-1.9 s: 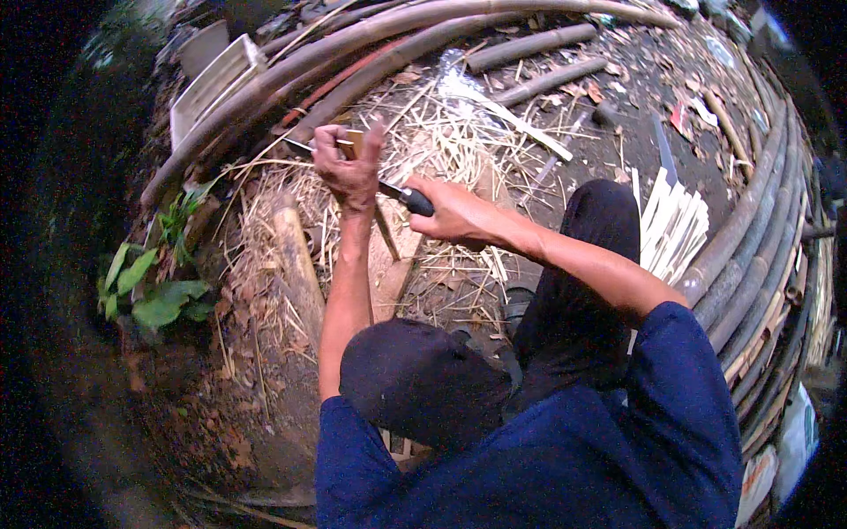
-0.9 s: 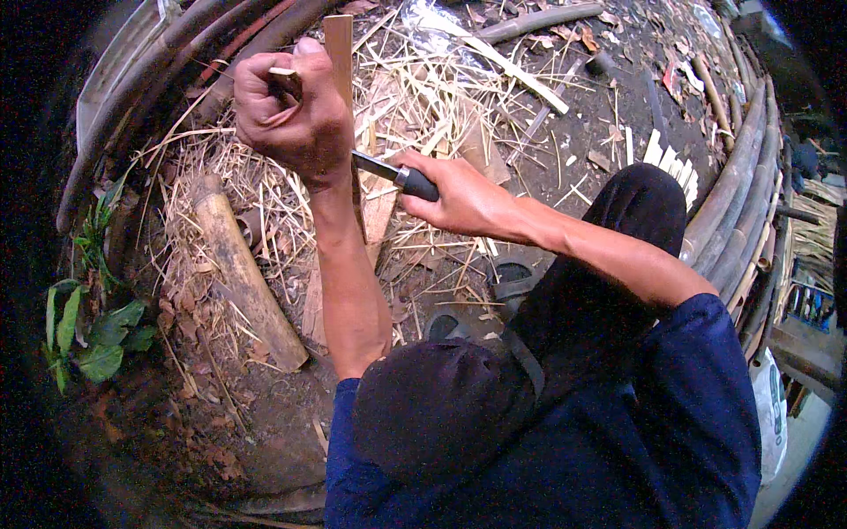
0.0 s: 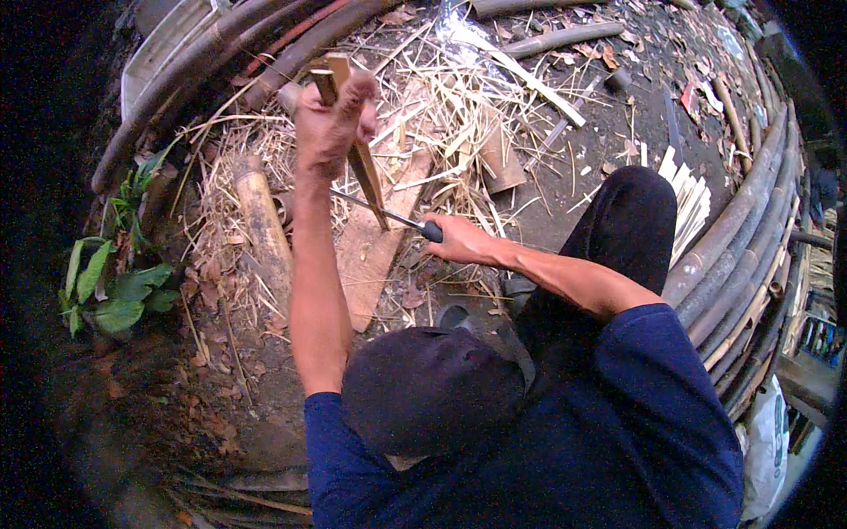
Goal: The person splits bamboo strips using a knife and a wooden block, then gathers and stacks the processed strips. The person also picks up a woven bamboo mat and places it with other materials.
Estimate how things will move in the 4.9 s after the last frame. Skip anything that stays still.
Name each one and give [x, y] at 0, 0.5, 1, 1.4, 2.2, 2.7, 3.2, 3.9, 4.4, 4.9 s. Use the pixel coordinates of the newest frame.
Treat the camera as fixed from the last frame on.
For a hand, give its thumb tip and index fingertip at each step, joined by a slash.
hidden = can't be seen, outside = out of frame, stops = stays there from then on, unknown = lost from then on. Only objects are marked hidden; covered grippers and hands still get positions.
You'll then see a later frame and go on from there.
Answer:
black-handled knife: [394, 217] [400, 241] stops
flat bamboo strip: [359, 156] [242, 208] [583, 129] [574, 142] [557, 142] [685, 239] hidden hidden hidden hidden
flat bamboo strip with brown skin: hidden hidden hidden hidden hidden hidden hidden [328, 330] [333, 351] [336, 421]
left hand: [369, 81]/[368, 85] [89, 225]/[124, 211] [499, 171]/[465, 141] [517, 166]/[484, 153] [444, 156]/[432, 118] [445, 186]/[439, 172] [317, 325]/[304, 325] [300, 332]/[294, 335] [340, 344]/[322, 341] [352, 442]/[344, 428]
right hand: [431, 248]/[428, 227] [392, 208]/[383, 152] [661, 142]/[673, 137] [658, 146]/[664, 141] [618, 204]/[628, 206] [659, 246]/[674, 247] [542, 127]/[526, 120] [506, 259]/[504, 246] [501, 266]/[500, 252] [506, 247]/[507, 232]

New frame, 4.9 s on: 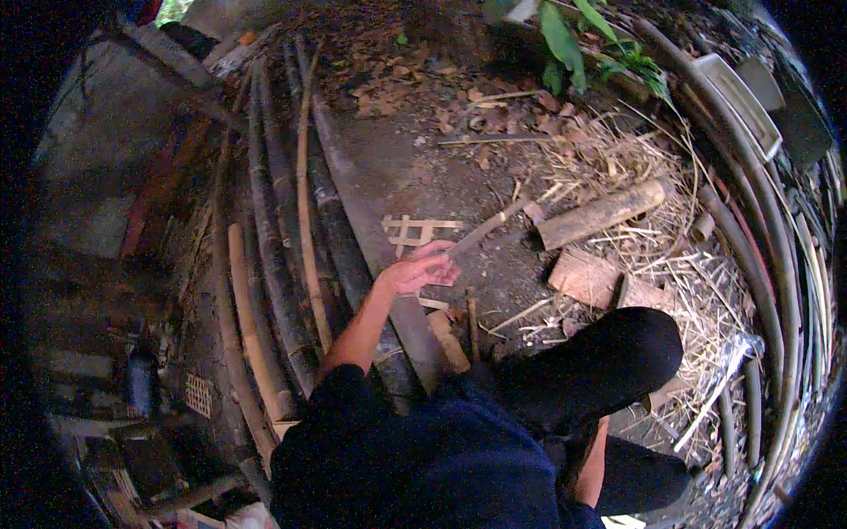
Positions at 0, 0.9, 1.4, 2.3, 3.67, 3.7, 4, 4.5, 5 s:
black-handled knife: [619, 296] [632, 312] [620, 254] [630, 235] [666, 289] [670, 287] [612, 241] [645, 251] [703, 354]
flat bamboo strip with brown skin: [466, 242] [667, 261] [669, 272] [674, 272] [645, 220] [648, 214] [627, 249] [612, 262] [594, 229]
left hand: [444, 256]/[451, 247] [659, 171]/[662, 190] [665, 186]/[654, 216] [676, 190]/[674, 205] [654, 229]/[655, 220] [654, 226]/[656, 217] [631, 259]/[625, 256] [648, 250]/[647, 249] [601, 234]/[604, 225]
right hand: [593, 399]/[600, 399] [625, 345]/[628, 347] [636, 295]/[632, 296] [644, 297]/[643, 290] [646, 333]/[654, 334] [652, 335]/[665, 335] [646, 306]/[656, 297] [660, 318]/[675, 309] [705, 357]/[702, 363]

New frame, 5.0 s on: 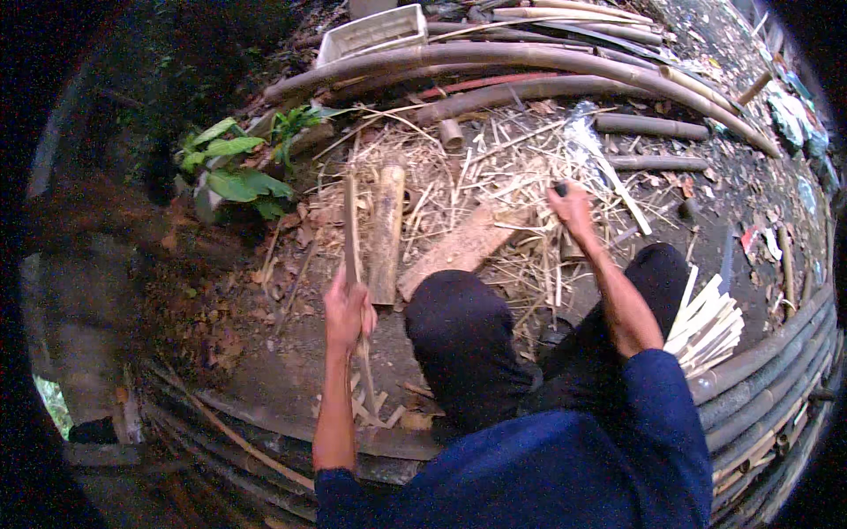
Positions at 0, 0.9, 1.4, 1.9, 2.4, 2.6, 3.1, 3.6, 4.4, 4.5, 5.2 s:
black-handled knife: [556, 183] [410, 232] [457, 247] [492, 241] [436, 241] [453, 242] [495, 240] [466, 188] [407, 242] [432, 231] [514, 209]
flat bamboo strip with brown skin: [356, 284] [429, 220] [441, 215] [453, 207] [433, 218] [430, 219] [445, 214] [402, 210] [402, 288] [414, 292] [400, 220]
left hand: [359, 283]/[360, 270] [357, 205]/[356, 200] [373, 203]/[362, 196] [378, 187]/[372, 180] [353, 194]/[350, 190] [341, 195]/[336, 190] [357, 185]/[356, 182] [406, 203]/[405, 199] [405, 265]/[415, 255] [413, 272]/[423, 265] [392, 211]/[383, 204]
right hand: [548, 190]/[556, 192] [435, 265]/[438, 264] [465, 267]/[472, 268] [498, 257]/[502, 265] [458, 264]/[467, 263] [458, 262]/[463, 260] [502, 263]/[506, 272] [494, 229]/[503, 211] [469, 244]/[463, 224] [491, 226]/[488, 212] [525, 248]/[533, 237]

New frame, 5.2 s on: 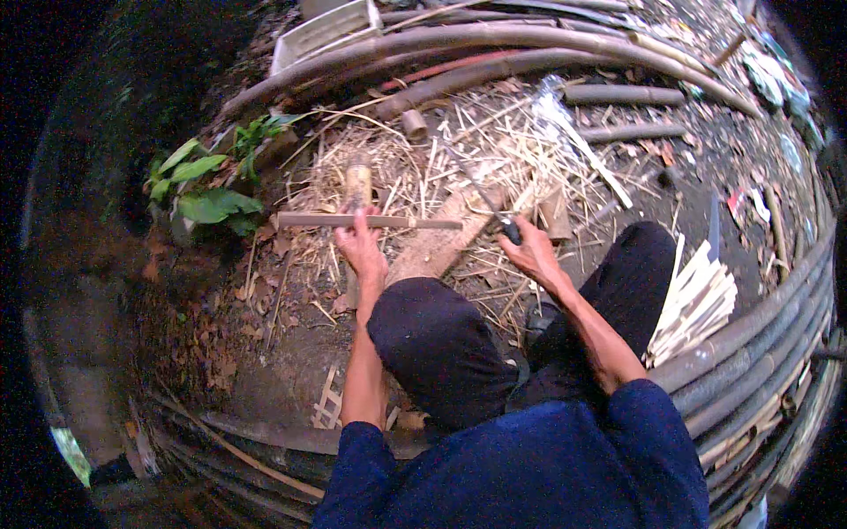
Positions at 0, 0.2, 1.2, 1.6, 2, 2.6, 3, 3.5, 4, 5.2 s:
black-handled knife: [486, 197] [458, 215] [461, 226] [443, 240] [455, 225] [461, 236] [431, 247] [442, 232] [425, 234] [468, 251]
flat bamboo strip with brown skin: [368, 221] [384, 229] [393, 222] [392, 231] [372, 226] [375, 232] [383, 241] [385, 235] [382, 237] [392, 260]
left hand: [359, 214]/[349, 207] [317, 223]/[318, 220] [310, 222]/[321, 223] [313, 238]/[323, 240] [400, 219]/[374, 207] [350, 220]/[349, 217] [321, 235]/[334, 236] [318, 227]/[331, 237] [310, 231]/[325, 241] [324, 272]/[354, 249]
right hand: [501, 237]/[509, 224] [477, 257]/[488, 244] [471, 243]/[477, 258] [454, 253]/[459, 258] [470, 250]/[472, 266] [471, 268]/[479, 266] [438, 265]/[445, 261] [454, 253]/[458, 265] [441, 257]/[445, 259] [485, 275]/[493, 274]

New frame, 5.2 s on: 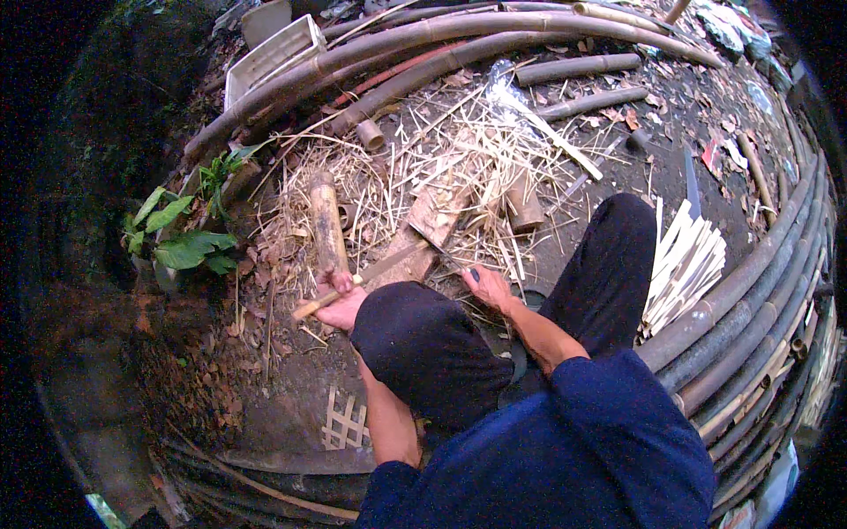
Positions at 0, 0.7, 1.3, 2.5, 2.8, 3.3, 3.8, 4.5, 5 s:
black-handled knife: [443, 251] [451, 195] [406, 191] [394, 199] [378, 200] [381, 197] [370, 183] [392, 166] [411, 179]
flat bamboo strip with brown skin: [367, 275] [318, 236] [386, 218] [400, 218] [389, 220] [394, 214] [394, 208] [388, 191] [401, 185]
left hand: [303, 297]/[328, 270] [327, 225]/[325, 217] [372, 205]/[395, 210] [389, 207]/[411, 209] [378, 209]/[401, 211] [416, 212]/[387, 195] [407, 230]/[395, 216] [382, 151]/[364, 135] [397, 113]/[374, 123]
right hand: [465, 273]/[473, 270] [466, 226]/[475, 233] [445, 228]/[429, 202] [436, 248]/[421, 211] [421, 250]/[403, 212] [423, 241]/[405, 204] [412, 224]/[401, 196] [434, 200]/[439, 186] [436, 216]/[439, 203]

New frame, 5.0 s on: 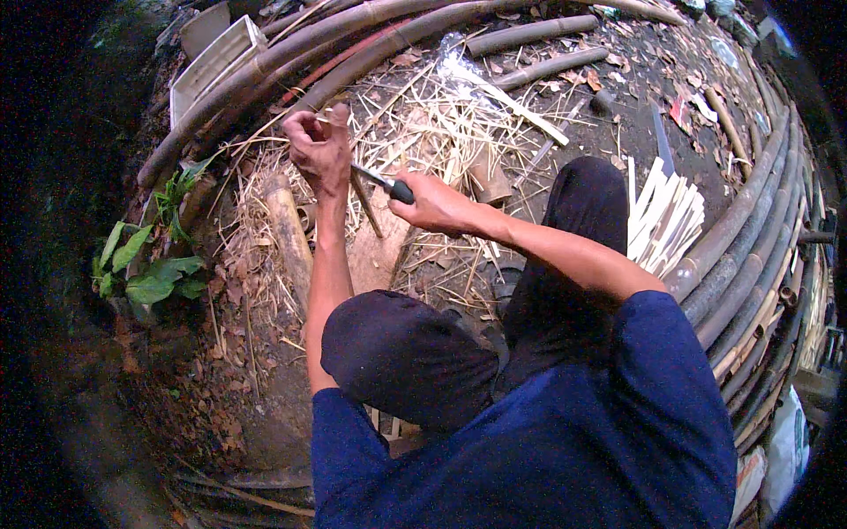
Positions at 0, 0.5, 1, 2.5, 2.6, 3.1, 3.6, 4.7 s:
black-handled knife: [367, 173] [360, 169] [362, 156] [428, 285] stops
flat bamboo strip with brown skin: [356, 183] [348, 177] [357, 167] [457, 89] [481, 126] [509, 168] [529, 168] [630, 215]
left hand: [342, 105]/[318, 120] [312, 105]/[322, 125] [322, 102]/[331, 120] [402, 128]/[364, 59] [406, 144]/[389, 108] [449, 196]/[432, 186] [469, 186]/[445, 189] [387, 197]/[382, 179]
right hand: [398, 209]/[400, 194] [380, 193]/[395, 190] [394, 200]/[408, 204] [568, 120]/[578, 112] [585, 138]/[593, 129] [596, 168]/[602, 161] [600, 166]/[610, 163] [615, 265]/[619, 267]

